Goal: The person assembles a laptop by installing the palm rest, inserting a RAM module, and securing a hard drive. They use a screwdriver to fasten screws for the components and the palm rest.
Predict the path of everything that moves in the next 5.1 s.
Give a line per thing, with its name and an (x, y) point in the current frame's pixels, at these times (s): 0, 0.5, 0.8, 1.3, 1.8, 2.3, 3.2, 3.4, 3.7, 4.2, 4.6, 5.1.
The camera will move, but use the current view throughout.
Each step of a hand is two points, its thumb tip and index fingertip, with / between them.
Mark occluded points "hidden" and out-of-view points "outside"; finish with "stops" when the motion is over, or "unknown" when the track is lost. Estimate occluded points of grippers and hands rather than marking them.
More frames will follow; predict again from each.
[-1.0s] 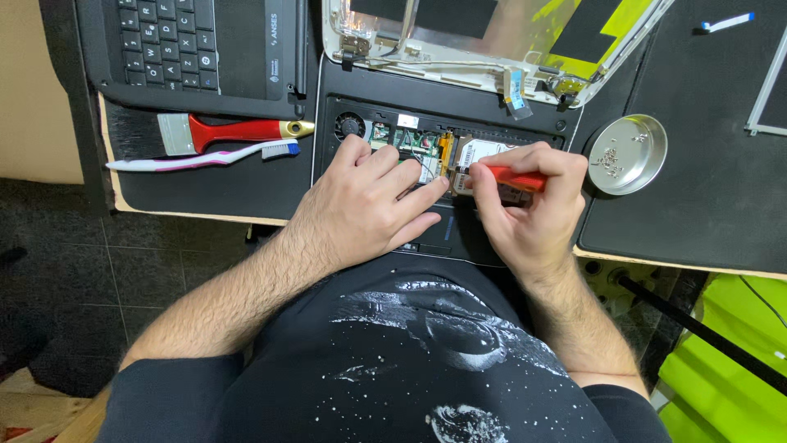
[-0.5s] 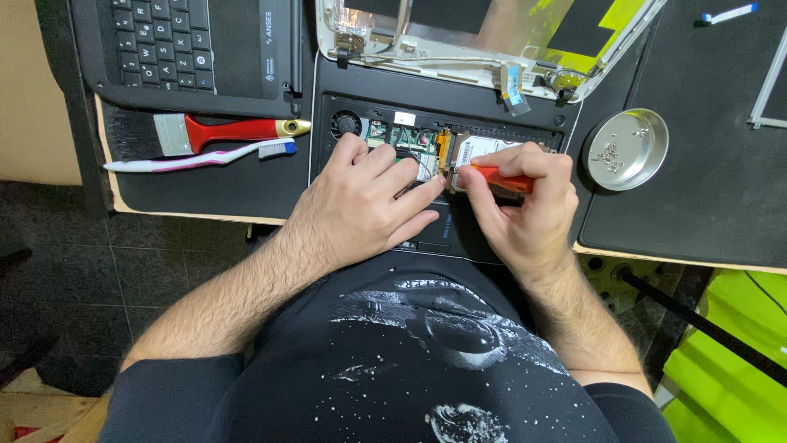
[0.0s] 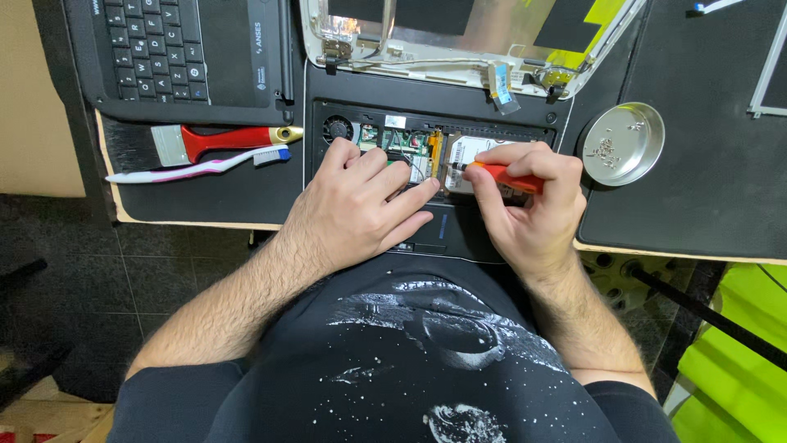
red and orange screwdriver: (499, 175) (618, 200) (709, 175) (668, 195) stops
hard drive with white label: (480, 153) (480, 153) (480, 153) (480, 153) (480, 175) (482, 177) (498, 185) (504, 189) (517, 189) (528, 189) (537, 190) (532, 198)
left hand: (432, 211)/(430, 182) (426, 192)/(418, 186) (425, 188)/(411, 190) (421, 195)/(415, 186) (418, 198)/(415, 184) (419, 200)/(416, 188) (428, 200)/(435, 178) (470, 226)/(504, 189) (504, 241)/(510, 186) (507, 231)/(508, 185) (503, 227)/(507, 185) (492, 190)/(506, 166)
right hand: (473, 166)/(521, 174) (614, 186)/(635, 221) (707, 177)/(717, 181) (513, 195)/(532, 182) (515, 195)/(552, 170) (515, 189)/(540, 173) (541, 175)/(551, 163) (545, 174)/(549, 164) (534, 186)/(545, 182) (527, 191)/(532, 193) (524, 190)/(522, 191) (520, 195)/(524, 187)

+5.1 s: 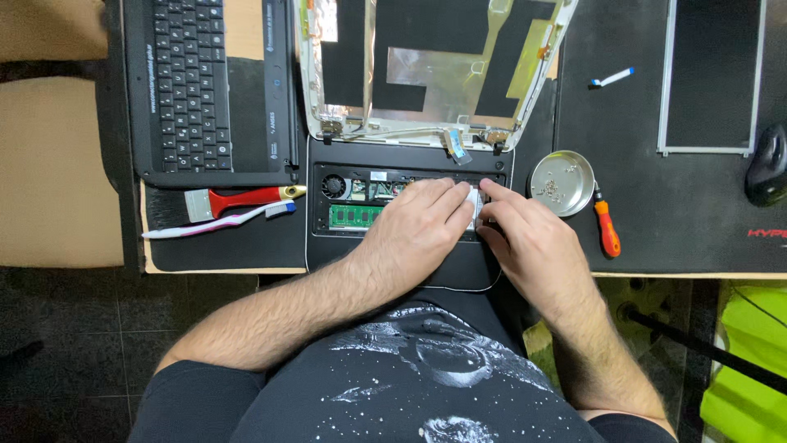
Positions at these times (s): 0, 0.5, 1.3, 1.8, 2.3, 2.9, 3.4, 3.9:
left hand: (463, 224)/(470, 203) (457, 194)/(455, 193) (457, 196)/(452, 191) (446, 198)/(449, 193) (445, 207)/(445, 203) (454, 197)/(452, 192) stops
right hand: (485, 225)/(486, 217) (491, 232)/(485, 199) (489, 234)/(481, 195) (485, 235)/(485, 204) (488, 233)/(488, 205) (478, 231)/(475, 210) (482, 218)/(477, 203) (480, 222)/(475, 203)

